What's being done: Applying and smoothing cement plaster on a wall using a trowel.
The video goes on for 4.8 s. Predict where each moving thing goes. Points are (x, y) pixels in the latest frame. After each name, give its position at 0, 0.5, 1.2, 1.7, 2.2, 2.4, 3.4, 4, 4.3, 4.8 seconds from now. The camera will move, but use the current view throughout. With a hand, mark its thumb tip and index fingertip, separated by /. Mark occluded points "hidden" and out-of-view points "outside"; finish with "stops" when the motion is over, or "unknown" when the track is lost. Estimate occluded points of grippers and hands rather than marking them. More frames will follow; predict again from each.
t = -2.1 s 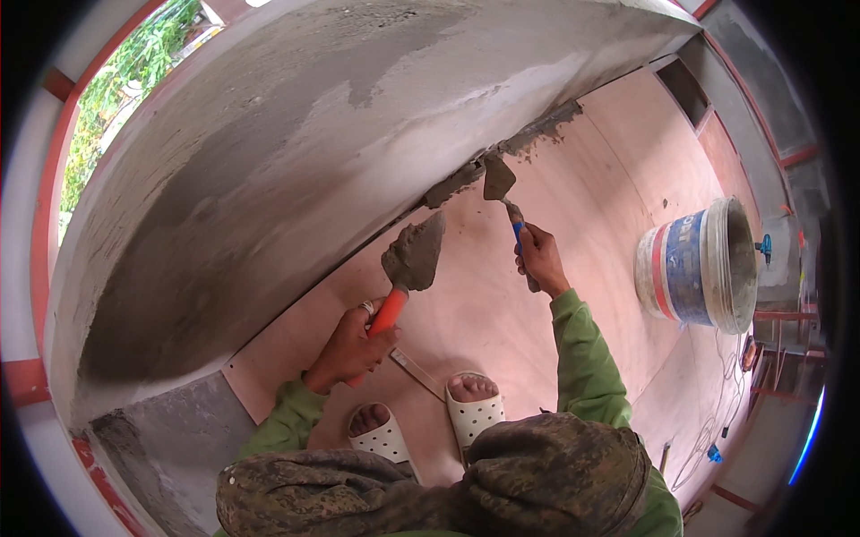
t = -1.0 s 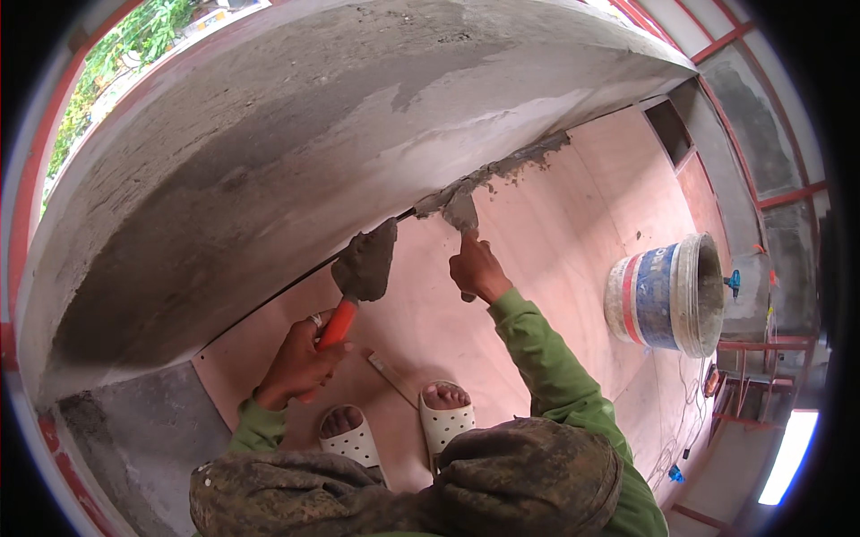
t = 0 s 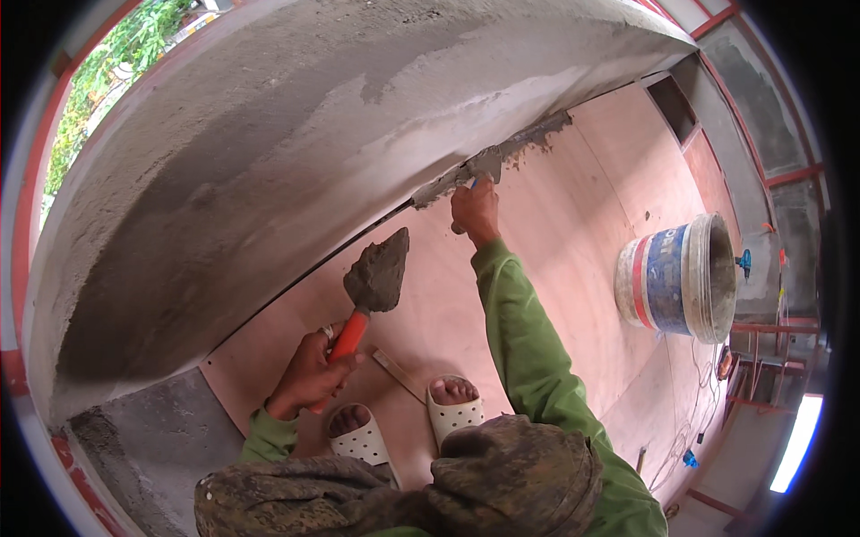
orange-handled trowel: (364, 306) (371, 306) (369, 305) (364, 311) (368, 315) (364, 311) (372, 312) (370, 293) (395, 274) (469, 203)
blue-handled trowel: (477, 177) (475, 179) (520, 182) (467, 188) (451, 198) (434, 216) (513, 179) (498, 235) (493, 290) (540, 241)
left hand: (359, 358)/(359, 327) (365, 358)/(365, 329) (367, 356)/(363, 324) (361, 359)/(359, 333) (363, 363)/(360, 333) (359, 362)/(355, 332) (371, 359)/(367, 329) (367, 343)/(365, 309) (373, 325)/(380, 288) (453, 245)/(454, 236)
right hand: (462, 189)/(474, 187) (452, 197)/(478, 186) (528, 205)/(529, 190) (446, 211)/(452, 206) (423, 227)/(435, 208) (422, 244)/(429, 227) (520, 195)/(516, 191) (512, 278)/(503, 264) (502, 318)/(493, 308) (540, 272)/(543, 260)

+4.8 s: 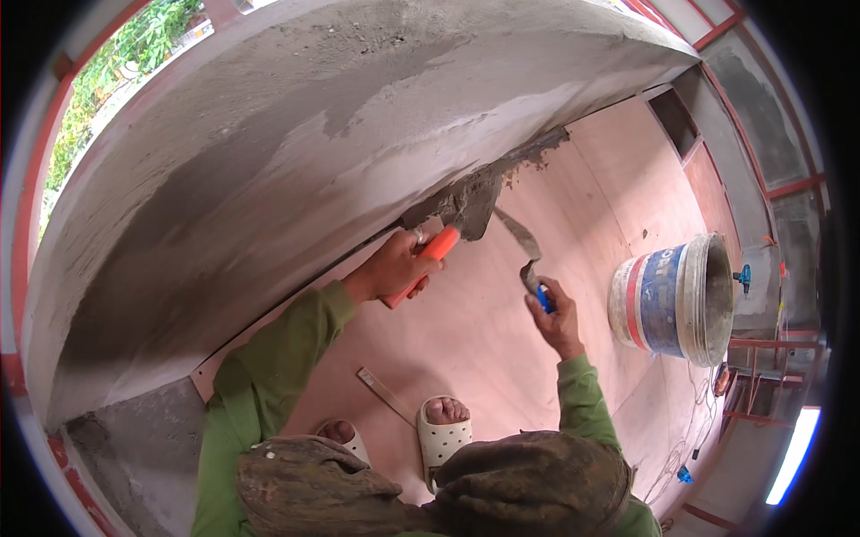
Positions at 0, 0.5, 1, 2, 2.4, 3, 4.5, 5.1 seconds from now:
orange-handled trowel: (457, 226) (474, 207) (473, 211) (391, 320) (398, 329) (393, 339) (379, 370) (385, 376)
blue-handled trowel: (531, 263) (523, 223) (522, 195) (525, 199) (531, 192) (518, 204) (452, 248) (514, 193)
left hand: (439, 269)/(442, 259) (467, 239)/(469, 226) (468, 241)/(469, 238) (369, 360)/(379, 340) (374, 369)/(384, 347) (369, 382)/(382, 357) (355, 415)/(367, 401) (361, 420)/(378, 392)
right hand: (529, 295)/(533, 283) (537, 249)/(538, 234) (539, 217)/(540, 206) (546, 228)/(541, 212) (547, 217)/(546, 205) (530, 213)/(522, 223) (464, 256)/(460, 272) (525, 200)/(520, 210)

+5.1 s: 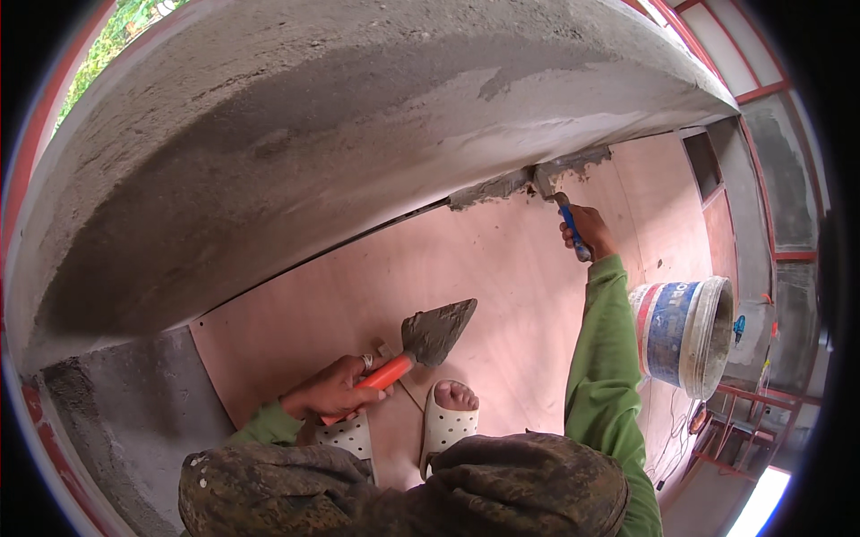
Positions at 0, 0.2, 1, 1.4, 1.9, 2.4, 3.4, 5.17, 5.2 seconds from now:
orange-handled trowel: (411, 356) (412, 358) (394, 343) (410, 314) (399, 296) (418, 285) (376, 281) (394, 329) (391, 329)
blue-handled trowel: (558, 197) (539, 205) (478, 249) (479, 310) (543, 323) (486, 364) (548, 292) (544, 212) (550, 208)
left hand: (381, 398)/(399, 371) (382, 398)/(398, 376) (369, 383)/(376, 377) (381, 357)/(395, 340) (371, 347)/(388, 321) (387, 349)/(403, 306) (337, 334)/(358, 295) (354, 390)/(371, 348) (353, 390)/(367, 348)
right hand: (567, 207)/(560, 215) (547, 214)/(542, 226) (491, 262)/(482, 279) (513, 330)/(505, 328) (566, 348)/(565, 338) (500, 371)/(479, 380) (556, 317)/(541, 317) (536, 233)/(542, 229) (543, 228)/(548, 225)

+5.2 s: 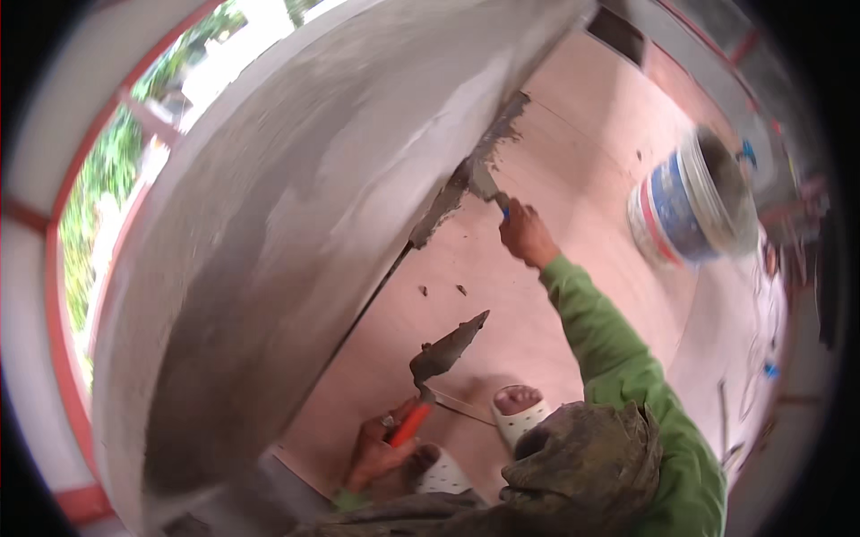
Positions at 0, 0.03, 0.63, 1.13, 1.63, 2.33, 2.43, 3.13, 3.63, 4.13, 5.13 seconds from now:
orange-handled trowel: (425, 376) (422, 377) (409, 377) (393, 375) (396, 381) (402, 380) (404, 380) (409, 379) (383, 382) (365, 386) (427, 368)
blue-handled trowel: (496, 196) (499, 188) (492, 180) (469, 221) (525, 162) (515, 172) (511, 176) (492, 205) (472, 235) (453, 266) (478, 316)
left hand: (419, 440)/(415, 401) (417, 441)/(412, 402) (408, 441)/(398, 402) (399, 437)/(387, 397) (399, 444)/(387, 406) (405, 444)/(391, 405) (406, 443)/(392, 404) (409, 442)/(397, 401) (394, 444)/(376, 404) (380, 446)/(361, 405) (422, 422)/(429, 394)
right hand: (501, 218)/(505, 210) (504, 210)/(508, 203) (497, 199)/(499, 196) (474, 246)/(477, 234) (535, 178)/(534, 166) (527, 187)/(525, 173) (524, 192)/(520, 175) (507, 222)/(501, 201) (489, 256)/(484, 231) (470, 293)/(468, 264) (495, 324)/(494, 306)

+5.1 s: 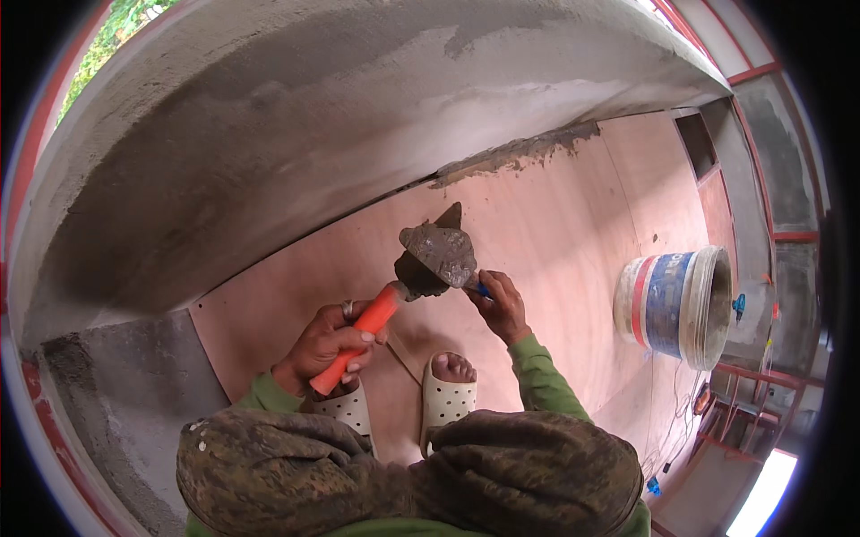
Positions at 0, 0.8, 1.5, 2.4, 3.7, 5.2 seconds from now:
orange-handled trowel: (403, 287) (401, 292) (385, 283) (412, 255) (425, 298) (374, 331)
blue-handled trowel: (460, 273) (506, 254) (520, 288) (493, 240) (483, 197) (465, 226)
left hand: (371, 339)/(389, 315) (367, 346)/(386, 312) (362, 346)/(376, 315) (403, 305)/(410, 270) (404, 344)/(417, 315) (344, 381)/(360, 352)
right hand: (469, 289)/(481, 271) (545, 285)/(532, 283) (549, 301)/(550, 299) (520, 262)/(512, 241) (514, 215)/(505, 199) (471, 241)/(458, 245)

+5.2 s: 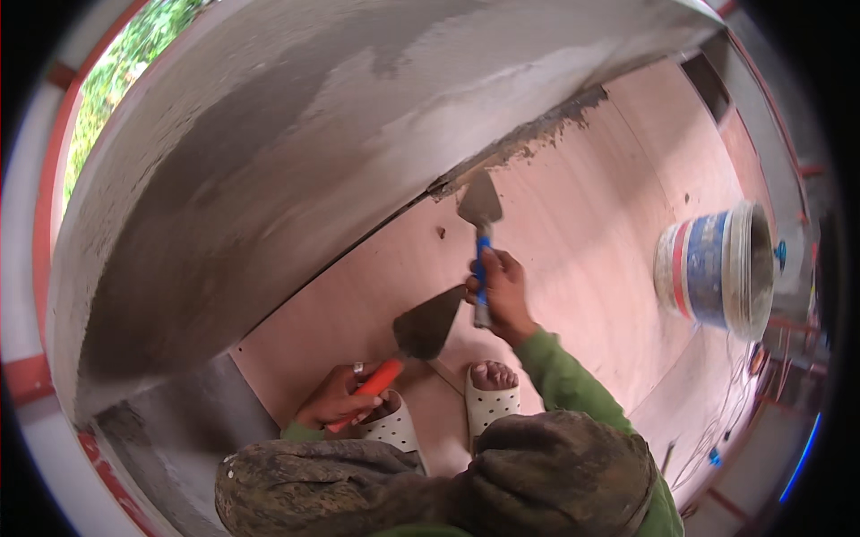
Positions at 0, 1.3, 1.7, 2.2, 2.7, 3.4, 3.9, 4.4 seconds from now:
orange-handled trowel: (406, 353) (335, 333) (366, 297) (560, 172) (730, 199) (698, 241) (704, 247) (710, 248)
blue-handled trowel: (481, 231) (548, 244) (656, 253) (770, 293) (751, 287) hidden hidden hidden
white, blue and red cement bucket: (715, 268) (715, 268) (715, 268) (715, 268) (719, 266) (703, 309) (703, 322) (703, 325)
left hand: (381, 406)/(396, 375) (318, 389)/(323, 360) (334, 357)/(338, 315) (542, 218)/(521, 202) (734, 247)/(719, 233) (690, 304)/(684, 279) (691, 309)/(686, 284) (693, 308)/(689, 289)
right hand: (489, 247)/(478, 252) (533, 280)/(522, 282) (646, 305)/(664, 285) (767, 310)/(771, 313) (752, 301)/(754, 303) (704, 315)/(706, 309) (662, 303)/(674, 300) (666, 283)/(661, 288)

